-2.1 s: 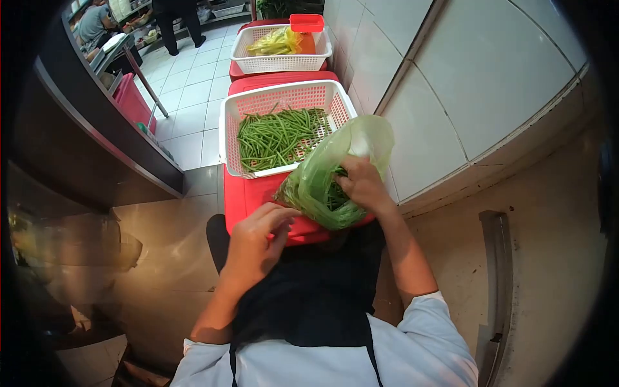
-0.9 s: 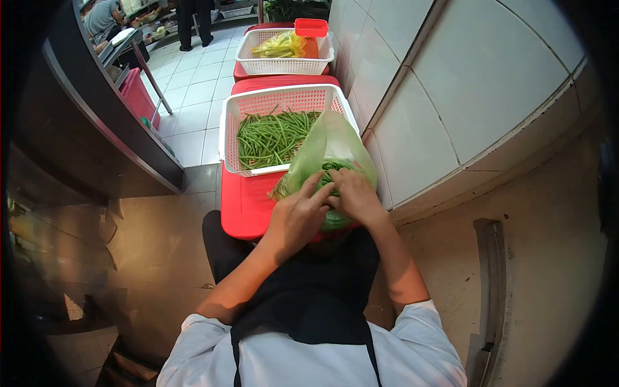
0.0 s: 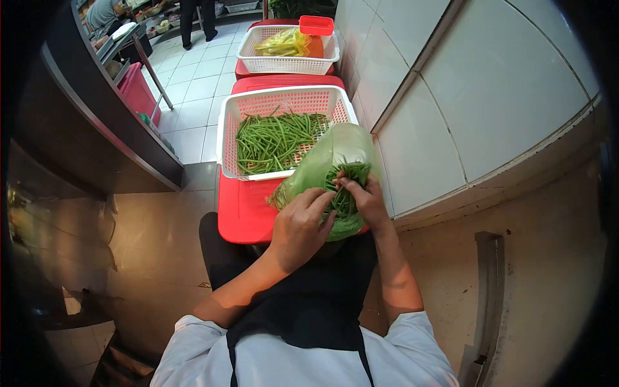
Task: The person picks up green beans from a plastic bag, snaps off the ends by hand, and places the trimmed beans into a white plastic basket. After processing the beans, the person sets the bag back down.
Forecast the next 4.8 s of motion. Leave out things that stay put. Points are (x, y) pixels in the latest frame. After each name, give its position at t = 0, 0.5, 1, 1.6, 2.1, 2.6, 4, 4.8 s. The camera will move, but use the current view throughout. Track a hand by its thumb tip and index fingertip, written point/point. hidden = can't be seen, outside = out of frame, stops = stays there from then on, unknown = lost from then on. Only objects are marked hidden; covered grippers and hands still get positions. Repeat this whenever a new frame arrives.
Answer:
translucent green plastic bag: (331, 179) (334, 186) (339, 186) (340, 190) (339, 192) (337, 192) (319, 199) (292, 222)
bunch of green beans: (346, 186) (339, 191) (337, 186) (342, 188) (344, 188) (352, 190) (338, 177) (334, 174)
left hand: (331, 214)/(332, 194) (330, 211)/(325, 185) (332, 193)/(330, 168) (334, 192)/(332, 172) (329, 190)/(323, 181) (320, 191)/(321, 166) (344, 189)/(339, 173) (356, 171)/(348, 164)
right hand: (345, 179)/(340, 174) (346, 187)/(341, 179) (339, 187)/(341, 163) (343, 184)/(348, 171) (353, 179)/(353, 174) (370, 175)/(369, 171) (338, 162)/(349, 142) (370, 176)/(358, 158)

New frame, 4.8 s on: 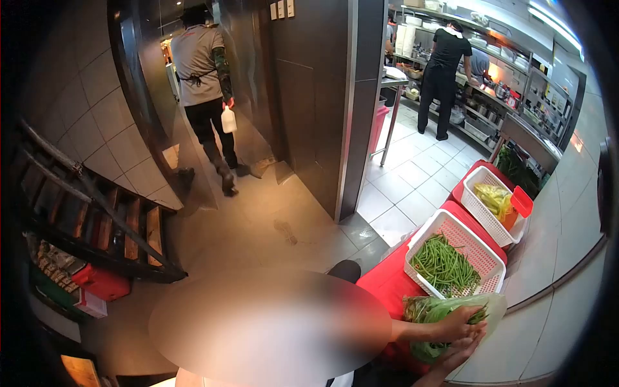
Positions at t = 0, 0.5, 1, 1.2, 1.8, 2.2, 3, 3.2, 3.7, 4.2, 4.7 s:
translucent green plastic bag: (451, 319) (448, 318) (457, 318) (468, 321) (466, 328) (463, 326) (472, 321) stops
bunch of green beans: (469, 318) (472, 323) (466, 316) (462, 323) (453, 326) (452, 324) (457, 321) (464, 328) (462, 325) (457, 325) (459, 321)
left hand: (483, 326)/(482, 318) (488, 332)/(487, 322) (474, 320)/(476, 313) (468, 323)/(469, 322) (463, 324)/(467, 324) (462, 320)/(466, 315) (469, 307)/(473, 304) (476, 329)/(480, 322) (471, 328)/(474, 330) (463, 331)/(464, 332) (458, 331)/(457, 334)
right hand: (483, 335)/(485, 321) (472, 324)/(472, 315) (469, 333)/(468, 325) (475, 330)/(471, 321) (474, 323)/(469, 319) (466, 322)/(463, 322) (473, 338)/(470, 324) (474, 338)/(475, 322) (468, 343)/(467, 328) (476, 327)/(474, 324) (460, 324)/(464, 321)

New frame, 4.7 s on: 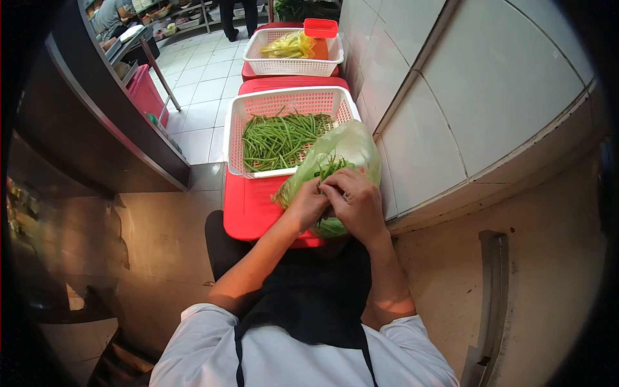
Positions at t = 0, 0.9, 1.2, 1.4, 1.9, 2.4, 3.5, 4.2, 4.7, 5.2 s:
bunch of green beans: (325, 184) (327, 189) (325, 189) (324, 188) (322, 185) (308, 182) (322, 190) (321, 189) (305, 183) (307, 185)
left hand: (338, 190)/(340, 193) (344, 194)/(344, 192) (338, 190)/(341, 190) (338, 189)/(342, 188) (327, 189)/(328, 183) (322, 186)/(325, 185) (332, 202)/(329, 190) (333, 200)/(335, 196) (317, 188)/(321, 186) (323, 189)/(325, 184)
right hand: (327, 188)/(329, 181) (349, 183)/(348, 178) (361, 177)/(362, 171) (354, 186)/(354, 182) (350, 189)/(349, 190) (352, 187)/(354, 175) (345, 194)/(345, 191) (346, 193)/(344, 199) (341, 184)/(341, 179) (332, 182)/(333, 179)

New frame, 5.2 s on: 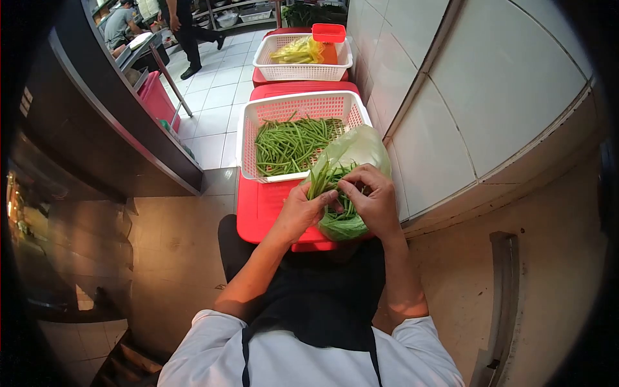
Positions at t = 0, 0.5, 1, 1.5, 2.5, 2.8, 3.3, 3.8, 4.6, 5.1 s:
bunch of green beans: (319, 188) (317, 187) (324, 188) (326, 190) (330, 189) (331, 190) (329, 191) (328, 192) (329, 194) (337, 196)
left hand: (335, 192)/(337, 187) (331, 190)/(333, 187) (341, 195)/(344, 192) (340, 196)/(344, 196) (341, 189)/(344, 190) (340, 196)/(342, 199) (341, 200)/(340, 204) (339, 198)/(337, 201) (335, 205)/(335, 201) (343, 202)/(338, 202)
right hand: (343, 185)/(344, 181) (367, 177)/(360, 186) (350, 192)/(350, 185) (350, 180)/(355, 182) (349, 186)/(353, 185) (359, 183)/(353, 183) (352, 188)/(351, 180) (362, 174)/(359, 178) (345, 197)/(343, 188) (367, 174)/(361, 180)

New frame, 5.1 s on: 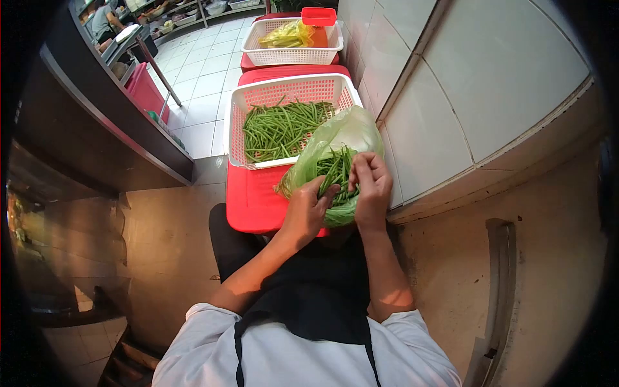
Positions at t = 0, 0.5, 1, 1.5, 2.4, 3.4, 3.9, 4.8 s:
bunch of green beans: (327, 182) (317, 179) (318, 177) (319, 178) (322, 178) (320, 177) (314, 193) (316, 191)
left hand: (334, 187)/(328, 188) (329, 183)/(332, 185) (330, 183)/(329, 192) (332, 184)/(331, 194) (334, 188)/(328, 196) (328, 178)/(325, 181) (324, 175)/(329, 184) (309, 169)/(329, 166)
right hand: (358, 158)/(352, 164) (344, 163)/(344, 154) (351, 153)/(347, 157) (339, 169)/(336, 159) (344, 172)/(337, 154) (356, 171)/(355, 171) (353, 196)/(353, 191) (346, 169)/(350, 160)

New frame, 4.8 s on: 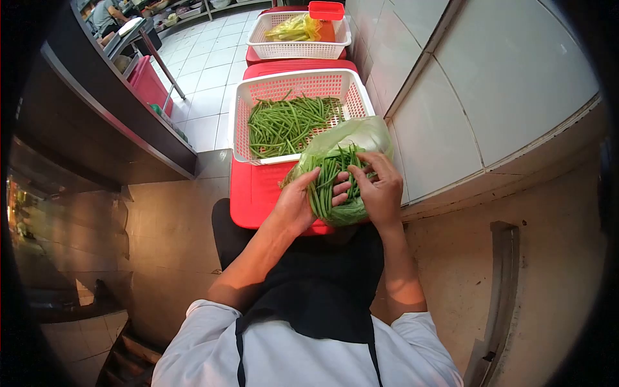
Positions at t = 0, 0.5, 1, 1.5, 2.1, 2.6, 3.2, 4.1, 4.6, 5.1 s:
bunch of green beans: (323, 190) (327, 188) (326, 183) (329, 186) (323, 182) (319, 177) (312, 180) (302, 177) (293, 180) (300, 176)
left hand: (316, 168)/(336, 165) (319, 177)/(335, 164) (318, 172)/(339, 163) (326, 170)/(344, 163) (331, 169)/(336, 159) (326, 164)/(328, 152) (327, 176)/(332, 169) (301, 161)/(303, 152) (313, 173)/(318, 166) (300, 161)/(301, 153)
right hand: (354, 168)/(359, 159) (340, 184)/(347, 181) (331, 189)/(337, 182) (357, 174)/(362, 168) (345, 181)/(347, 177) (344, 191)/(346, 185) (347, 179)/(343, 178) (335, 185)/(337, 177) (356, 171)/(360, 165) (339, 179)/(341, 173)

